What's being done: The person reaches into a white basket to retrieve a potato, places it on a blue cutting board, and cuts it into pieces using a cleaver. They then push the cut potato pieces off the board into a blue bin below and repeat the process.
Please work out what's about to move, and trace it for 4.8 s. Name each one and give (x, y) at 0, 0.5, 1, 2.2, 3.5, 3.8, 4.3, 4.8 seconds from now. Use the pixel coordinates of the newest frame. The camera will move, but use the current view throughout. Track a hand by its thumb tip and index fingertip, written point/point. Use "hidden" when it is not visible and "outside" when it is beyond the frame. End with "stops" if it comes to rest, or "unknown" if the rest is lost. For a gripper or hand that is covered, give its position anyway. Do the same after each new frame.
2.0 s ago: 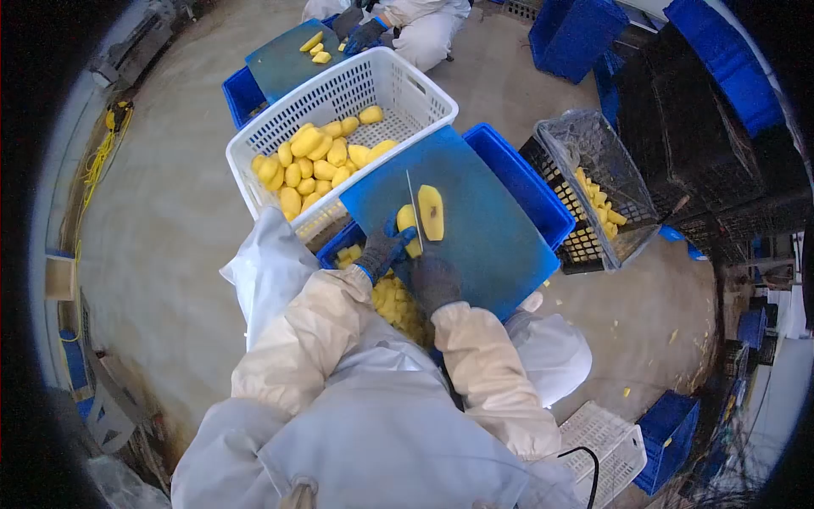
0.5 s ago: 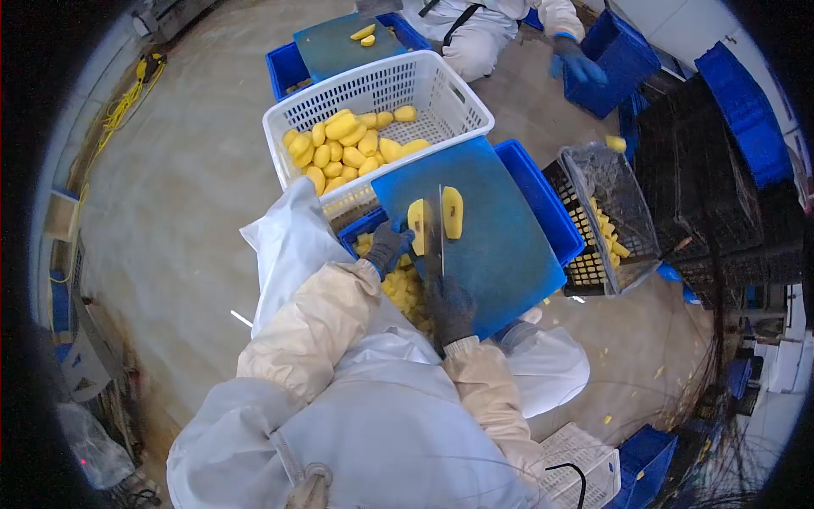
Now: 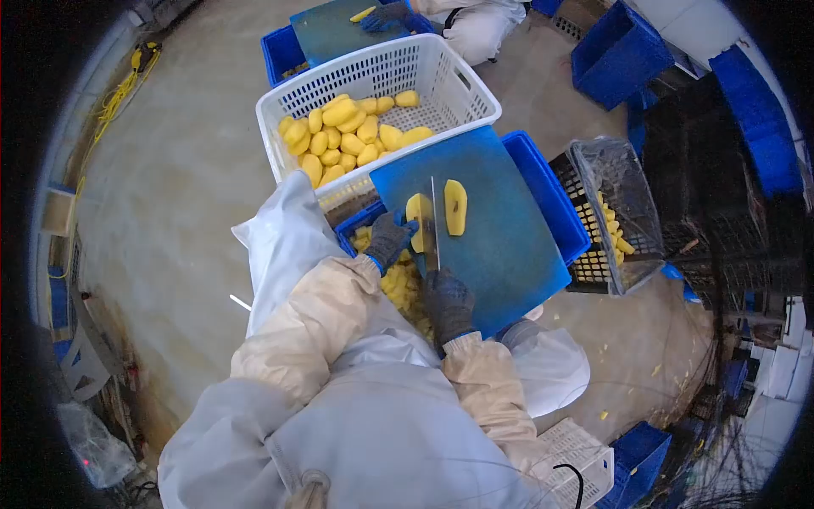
steel cleaver: (431, 227) (420, 214) (464, 254) (495, 275) (503, 282) (487, 272) (472, 267) (486, 276)
cut peeled potato piece: (417, 223) (409, 222) (407, 224) (474, 264) (468, 251) (466, 256) (458, 258) (439, 254)
left hand: (414, 224)/(409, 213) (411, 227)/(405, 215) (406, 225)/(397, 210) (470, 266)/(464, 254) (461, 267)/(455, 243) (449, 260)/(453, 248) (448, 259)/(456, 249) (431, 237)/(432, 234)
right hand: (428, 275)/(436, 284) (426, 264)/(428, 267) (455, 296)/(460, 297) (475, 312)/(479, 318) (484, 317)/(493, 302) (478, 315)/(482, 320) (466, 308)/(472, 311) (474, 318)/(475, 316)

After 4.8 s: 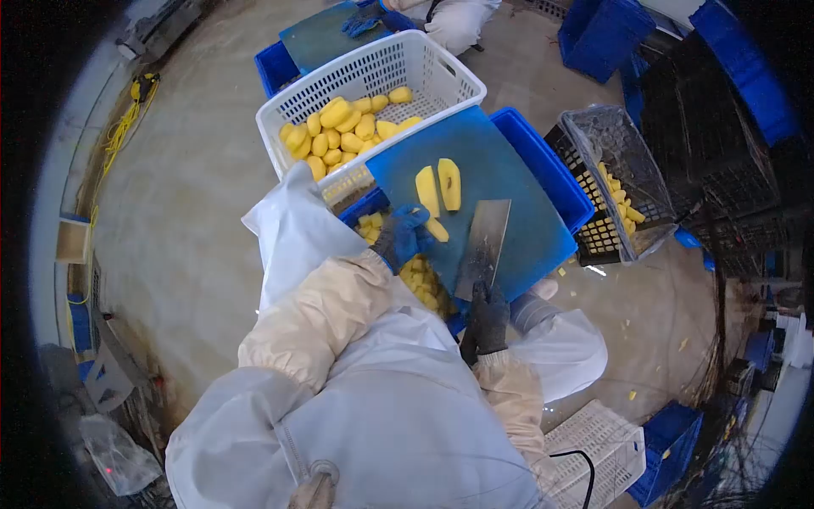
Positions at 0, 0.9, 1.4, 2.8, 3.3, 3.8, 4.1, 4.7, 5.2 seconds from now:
steel cleaver: (485, 246) (480, 251) (487, 251) (503, 248) (483, 248) (472, 245) (471, 243) (458, 246) (454, 252)
cut peeled potato piece: (435, 228) (438, 225) hidden (476, 236) (470, 236) (463, 236) (461, 237) (471, 237) (435, 240)
left hand: (425, 212)/(426, 209) (424, 227)/(414, 220) (511, 170)/(513, 183) (462, 238)/(464, 230) (447, 240)/(450, 232) (441, 239)/(447, 230) (441, 241)/(448, 232) (438, 235)/(444, 228) (403, 181)/(394, 172)
right hand: (476, 288)/(479, 288) (473, 290)/(475, 291) (475, 291)/(477, 292) (495, 290)/(503, 288) (478, 296)/(481, 300) (466, 295)/(475, 296) (462, 292)/(470, 296) (451, 299)/(458, 296) (473, 301)/(478, 301)

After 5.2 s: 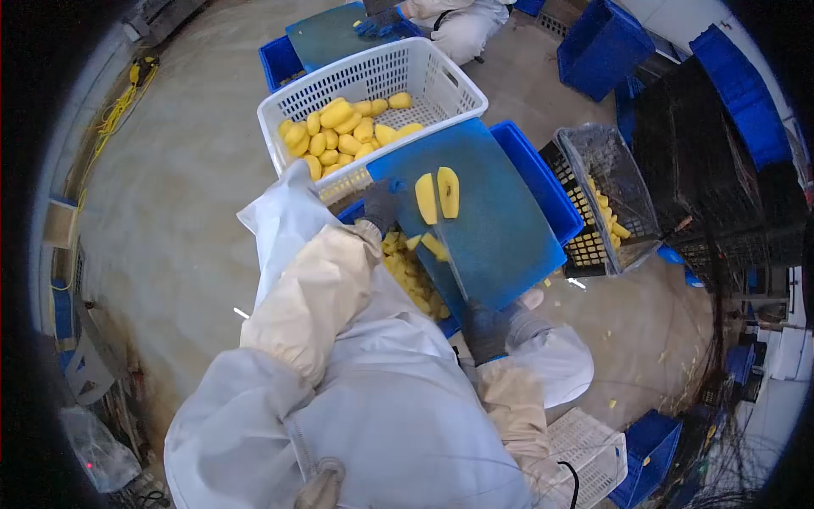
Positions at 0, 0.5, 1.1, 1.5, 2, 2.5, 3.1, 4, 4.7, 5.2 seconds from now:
steel cleaver: (450, 258) (488, 259) (495, 262) (483, 245) (486, 233) (519, 253) (500, 255) (490, 249) (517, 243) (431, 264)
yellow potato wedge: (426, 199) (436, 213) (471, 242) (469, 241) (468, 240) (494, 246) (492, 246) (480, 244) (479, 246) (413, 255)
left hand: (404, 187)/(394, 177) (410, 210)/(424, 197) (470, 245)/(462, 228) (468, 244)/(459, 225) (470, 243)/(461, 224) (478, 257)/(482, 225) (471, 258)/(476, 241) (460, 253)/(464, 236) (445, 235)/(445, 217) (423, 166)/(417, 155)
right hand: (467, 306)/(472, 307) (481, 304)/(486, 307) (482, 293)/(482, 297) (471, 284)/(477, 293) (470, 267)/(476, 271) (505, 289)/(509, 295) (493, 294)/(498, 302) (483, 288)/(490, 293) (509, 281)/(511, 289) (460, 303)/(466, 306)

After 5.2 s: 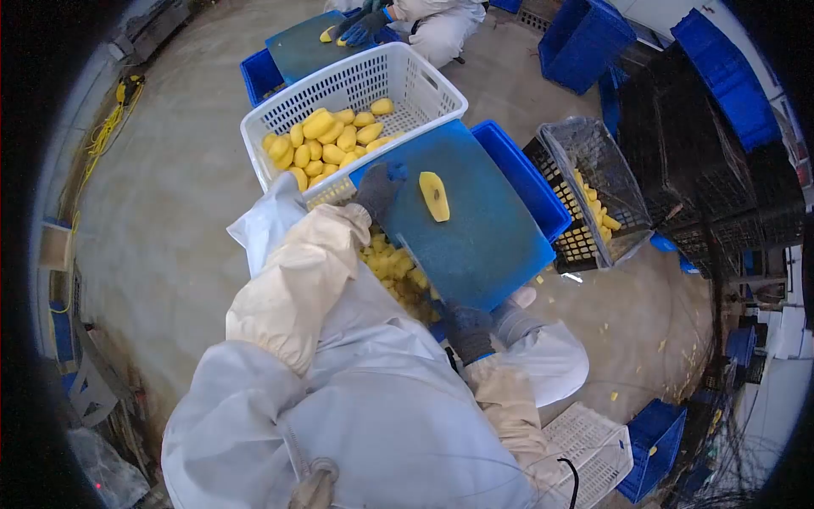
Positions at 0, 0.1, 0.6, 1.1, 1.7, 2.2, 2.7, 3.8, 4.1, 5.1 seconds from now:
steel cleaver: (417, 270) (406, 272) (488, 255) (469, 246) (461, 236) (449, 223) (460, 247) (461, 260) (426, 270) (477, 237)
potato slice with dark spot: (434, 196) (434, 196) (440, 202) (428, 208) (432, 219) (436, 221) (435, 200) (597, 158) (604, 199) hidden
left hand: (404, 172)/(398, 161) (412, 175)/(408, 162) (431, 210)/(426, 196) (423, 224)/(417, 203) (427, 222)/(427, 204) (424, 222)/(423, 206) (428, 206)/(437, 198) (548, 157)/(562, 162) (462, 211)/(472, 200) (461, 224)/(455, 214)
right hand: (449, 306)/(454, 310) (434, 314)/(442, 315) (486, 288)/(478, 298) (469, 281)/(468, 288) (462, 280)/(469, 283) (448, 268)/(456, 270) (456, 288)/(465, 288) (459, 289)/(463, 297) (446, 307)/(453, 310) (471, 278)/(476, 290)

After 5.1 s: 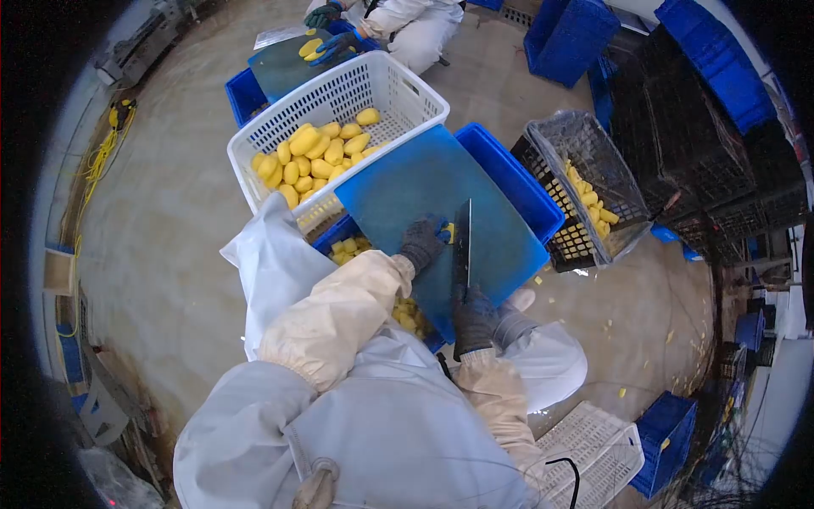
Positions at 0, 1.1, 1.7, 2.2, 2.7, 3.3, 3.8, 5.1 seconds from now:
steel cleaver: (463, 246) (409, 294) (401, 247) (443, 201) (444, 221) (423, 197) (450, 245) (424, 222)
large peeled potato: (305, 141) (305, 141) (305, 141) (308, 137) (323, 149) (365, 180) (419, 222) (415, 230)
left hand: (448, 232)/(442, 222) (345, 202)/(346, 189) (311, 149)/(311, 149) (305, 146)/(300, 120) (319, 160)/(317, 139) (320, 197)/(312, 178) (430, 207)/(414, 192) (415, 221)/(402, 207)
right hand: (459, 287)/(466, 299) (435, 306)/(435, 299) (434, 284)/(440, 278) (446, 250)/(448, 238) (454, 269)/(455, 259) (436, 240)/(442, 236) (450, 284)/(459, 279) (430, 279)/(437, 279)

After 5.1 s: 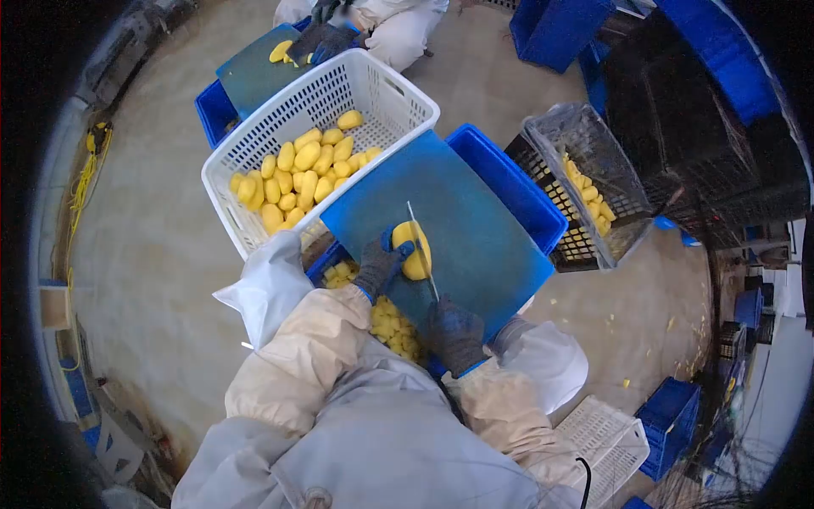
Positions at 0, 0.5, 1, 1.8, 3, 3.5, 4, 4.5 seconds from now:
steel cleaver: (422, 249) (419, 245) (413, 258) (399, 252) (418, 226) (422, 239) (425, 251) (432, 261)
right hand: (433, 312)/(441, 310) (423, 303)/(430, 299) (426, 317)/(433, 310) (419, 317)/(422, 312) (424, 281)/(430, 277) (422, 288)/(429, 277) (434, 306)/(442, 293) (436, 320)/(446, 309)

